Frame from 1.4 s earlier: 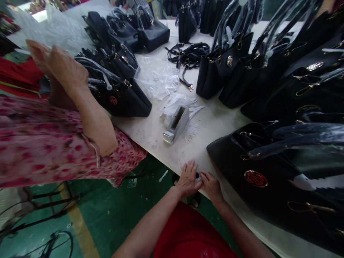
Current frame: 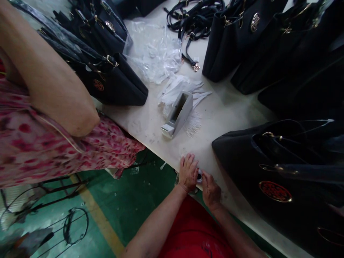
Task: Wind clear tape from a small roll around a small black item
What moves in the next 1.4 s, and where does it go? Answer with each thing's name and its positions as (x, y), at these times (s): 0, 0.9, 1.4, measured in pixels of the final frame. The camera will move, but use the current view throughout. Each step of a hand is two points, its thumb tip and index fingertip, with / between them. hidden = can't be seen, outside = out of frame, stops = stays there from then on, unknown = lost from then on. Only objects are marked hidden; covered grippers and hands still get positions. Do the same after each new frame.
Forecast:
small clear tape roll with black core: (199, 176) (196, 182) outside
left hand: (196, 169)/(198, 162) (196, 173)/(196, 179) outside
right hand: (203, 177)/(199, 172) (200, 182)/(198, 180) outside

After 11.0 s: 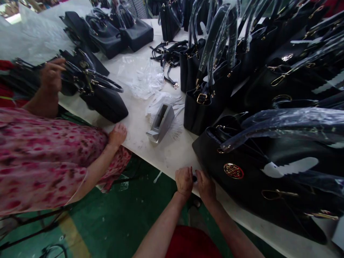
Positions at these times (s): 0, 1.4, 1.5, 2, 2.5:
left hand: (189, 169)/(190, 175) (190, 169)/(192, 168) (190, 168)/(191, 168) (190, 171)/(191, 175) (191, 169)/(191, 174)

